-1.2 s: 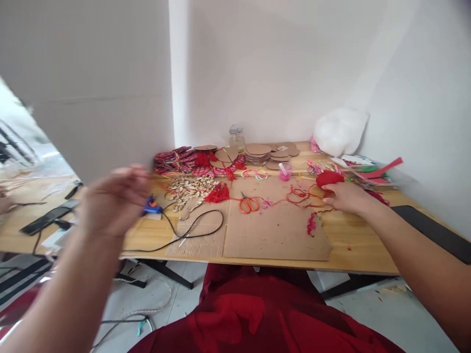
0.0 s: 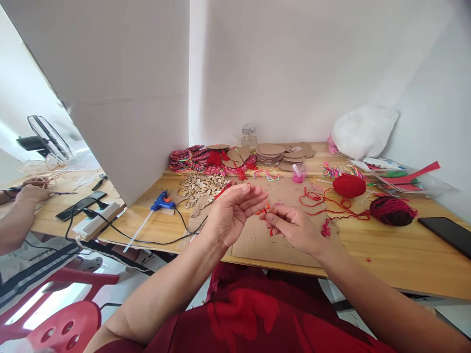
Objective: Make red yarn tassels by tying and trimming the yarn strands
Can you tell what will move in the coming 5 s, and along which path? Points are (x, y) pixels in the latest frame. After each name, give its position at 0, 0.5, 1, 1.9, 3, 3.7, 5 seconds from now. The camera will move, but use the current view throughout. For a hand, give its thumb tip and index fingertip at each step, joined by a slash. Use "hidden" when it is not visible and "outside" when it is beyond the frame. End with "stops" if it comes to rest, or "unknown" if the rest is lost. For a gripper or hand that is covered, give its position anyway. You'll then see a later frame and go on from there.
left hand: (250, 188)/(252, 188) (248, 187)/(251, 187) (252, 189)/(251, 189) (270, 211)/(269, 213) (254, 197)/(258, 198) (254, 199)/(258, 199) (269, 207)/(269, 210)
right hand: (265, 215)/(262, 222) (267, 222)/(270, 233) (269, 226)/(271, 235) (277, 209)/(279, 223) (268, 216)/(272, 228) (265, 221)/(268, 232) (272, 209)/(272, 219)

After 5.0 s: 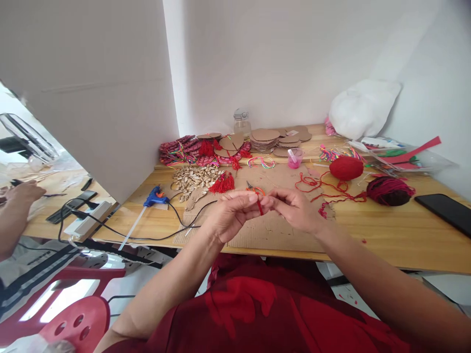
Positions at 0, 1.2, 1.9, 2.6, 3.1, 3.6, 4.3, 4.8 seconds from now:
red yarn strands: (259, 204) (266, 200) (252, 196) (269, 202) (206, 176) (191, 183) (246, 176) (253, 168)
left hand: (260, 197)/(261, 200) (268, 204)/(267, 206) (248, 183)/(248, 185) (272, 206)/(271, 207) (198, 174)/(198, 171) unknown
right hand: (265, 199)/(266, 208) (268, 189)/(271, 201) (264, 212)/(271, 223) (271, 192)/(271, 202) (311, 171)/(311, 177) (333, 165)/(332, 171) (250, 198)/(252, 198) (256, 195)/(257, 197)

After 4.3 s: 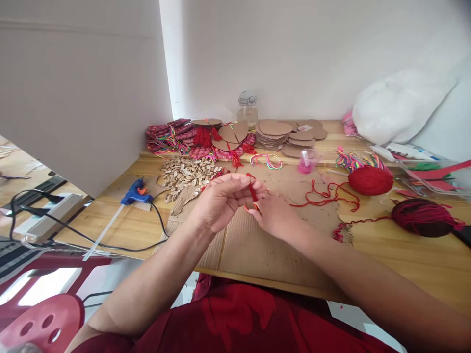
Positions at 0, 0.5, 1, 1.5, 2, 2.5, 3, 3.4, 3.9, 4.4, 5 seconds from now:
red yarn strands: (252, 190) (261, 179) (268, 197) (271, 205) (272, 204) (272, 205) (272, 206) (272, 208) (272, 209) (272, 207) (265, 204)
orange-handled scissors: (249, 206) (253, 204) (306, 232) (303, 227) (301, 225) (300, 224) (299, 220) (299, 222) (296, 226) (296, 222) (309, 225)
left hand: (250, 180)/(251, 183) (260, 167)/(261, 171) (274, 190)/(271, 195) (278, 201)/(275, 207) (278, 201)/(273, 205) (278, 204)/(274, 205) (277, 206)/(274, 206) (277, 208)/(275, 208) (277, 210)/(275, 209) (276, 210)/(275, 208) (272, 198)/(270, 198)
right hand: (251, 209)/(253, 207) (258, 204)/(259, 205) (299, 245)/(302, 248) (293, 238)/(304, 246) (290, 234)/(299, 244) (288, 234)/(299, 242) (288, 225)/(299, 240) (285, 229)/(296, 238) (284, 232)/(297, 239) (284, 230)/(300, 235) (300, 236)/(314, 241)

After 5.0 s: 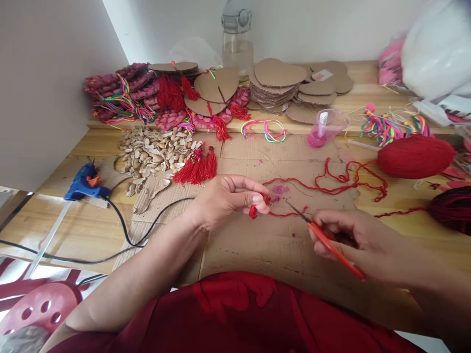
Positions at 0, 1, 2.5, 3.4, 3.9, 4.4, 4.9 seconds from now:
red yarn strands: (260, 204) (263, 212) (288, 226) (292, 212) (281, 200) (274, 204) (270, 200)
orange-handled scissors: (325, 241) (302, 223) (312, 260) (314, 249) (312, 250) (306, 246) (308, 248)
left hand: (270, 197)/(266, 194) (265, 178)/(255, 174) (289, 175)/(282, 198) (296, 208)/(297, 217) (284, 194)/(287, 197) (283, 188)/(286, 188) (278, 182)/(278, 186)
right hand: (308, 249)/(325, 253) (266, 251)/(258, 215) (307, 231)/(295, 248) (305, 211)/(299, 228) (287, 206)/(280, 216) (278, 212)/(273, 222) (279, 213)/(276, 220)

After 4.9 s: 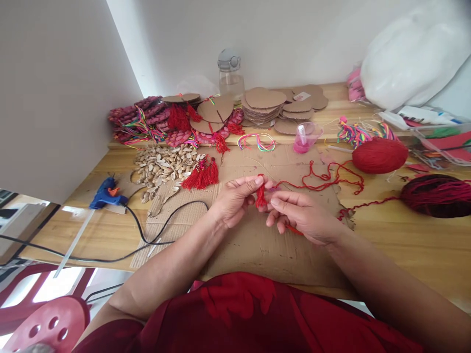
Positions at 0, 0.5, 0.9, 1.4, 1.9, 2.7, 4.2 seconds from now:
orange-handled scissors: (292, 228) (292, 226) (292, 224) (303, 209) stops
left hand: (265, 178)/(266, 182) (266, 178)/(268, 183) (265, 178)/(265, 181) (269, 182)/(271, 186) (264, 180)/(267, 185) (268, 182)/(264, 183) (270, 187)/(265, 186)
right hand: (267, 202)/(267, 211) (261, 206)/(262, 215) (270, 201)/(261, 194) (265, 200)/(255, 203) (265, 194)/(257, 212) (261, 201)/(260, 215) (260, 203)/(263, 216)

